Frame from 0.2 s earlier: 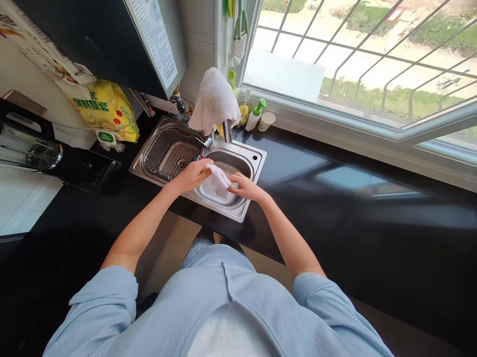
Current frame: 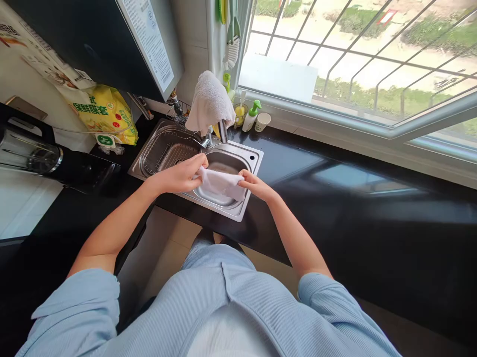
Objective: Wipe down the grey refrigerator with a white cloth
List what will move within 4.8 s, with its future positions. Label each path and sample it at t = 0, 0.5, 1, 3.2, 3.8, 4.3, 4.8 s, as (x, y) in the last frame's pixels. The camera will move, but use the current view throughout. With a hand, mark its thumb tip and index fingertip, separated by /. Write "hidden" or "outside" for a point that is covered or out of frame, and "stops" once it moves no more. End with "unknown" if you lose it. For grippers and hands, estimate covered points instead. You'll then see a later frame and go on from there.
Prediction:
white cleaning cloth: (221, 184) (226, 189) (239, 181) (235, 107) (236, 140) (238, 170) (231, 171)
left hand: (205, 176)/(202, 174) (208, 181)/(209, 179) (195, 190)/(214, 187) (221, 94)/(225, 80) unknown
right hand: (235, 182)/(240, 182) (242, 189)/(236, 190) (253, 163)/(255, 168) (238, 98)/(235, 96) unknown

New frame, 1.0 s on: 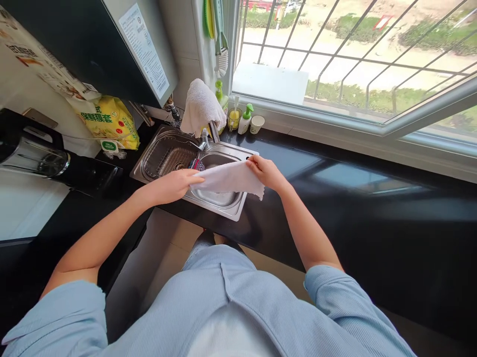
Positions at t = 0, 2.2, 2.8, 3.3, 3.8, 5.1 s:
white cleaning cloth: (231, 178) (229, 111) (231, 142) (233, 169) (225, 170) outside
left hand: (189, 187)/(207, 184) (215, 99)/(219, 87) unknown
right hand: (245, 162)/(248, 167) (232, 102)/(228, 101) unknown

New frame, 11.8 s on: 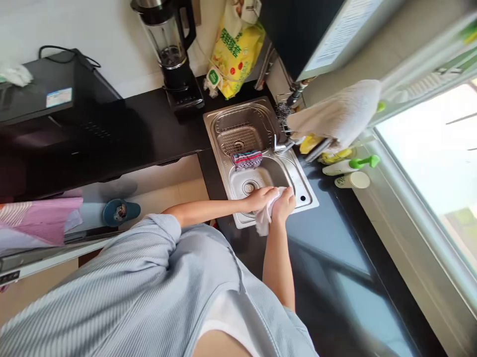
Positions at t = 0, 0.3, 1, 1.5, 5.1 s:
white cleaning cloth: (268, 209) (275, 206) (160, 283) outside hidden
left hand: (278, 184)/(274, 193) (264, 191)/(260, 198) (150, 268)/(159, 272) (114, 336)/(119, 345) outside
right hand: (288, 186)/(278, 193) (301, 195)/(280, 189) (158, 272)/(167, 274) outside unknown

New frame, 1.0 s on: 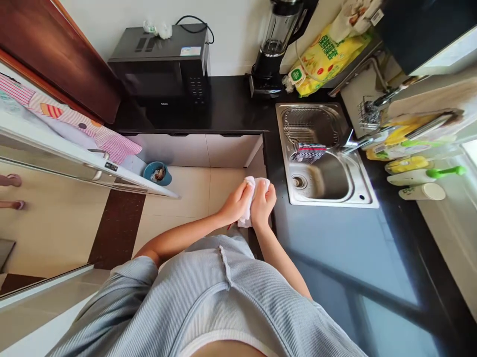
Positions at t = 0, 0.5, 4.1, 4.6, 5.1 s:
white cleaning cloth: (251, 198) (195, 251) hidden outside outside
left hand: (251, 181)/(248, 192) (203, 228)/(202, 238) outside outside outside
right hand: (260, 184)/(256, 195) (206, 244)/(204, 254) unknown

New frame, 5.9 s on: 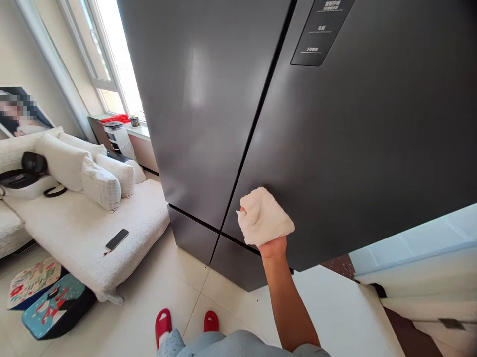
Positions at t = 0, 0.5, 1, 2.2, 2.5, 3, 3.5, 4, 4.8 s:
white cleaning cloth: (264, 217) (268, 165) (256, 193) (252, 200) (273, 155) (282, 145) (281, 141) (268, 123) (238, 172)
right hand: (271, 206)/(264, 197) (260, 164)/(266, 159) (243, 187)/(244, 195) (243, 200)/(241, 196) (252, 165)/(251, 160) (262, 161)/(257, 154) (266, 159)/(256, 150) (260, 135)/(248, 126) (229, 160)/(237, 166)

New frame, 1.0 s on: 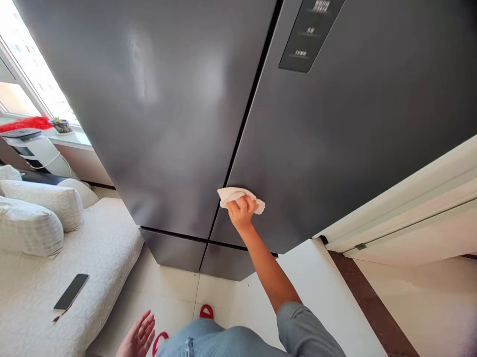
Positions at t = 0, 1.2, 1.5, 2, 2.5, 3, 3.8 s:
white cleaning cloth: (241, 199) (239, 208) (254, 161) (263, 151) (267, 150) (253, 132) (224, 184)
right hand: (227, 196)/(229, 203) (230, 209)/(228, 206) (235, 173)/(233, 168) (245, 168)/(238, 162) (251, 167)/(242, 160) (245, 145)/(233, 137) (212, 174)/(220, 177)

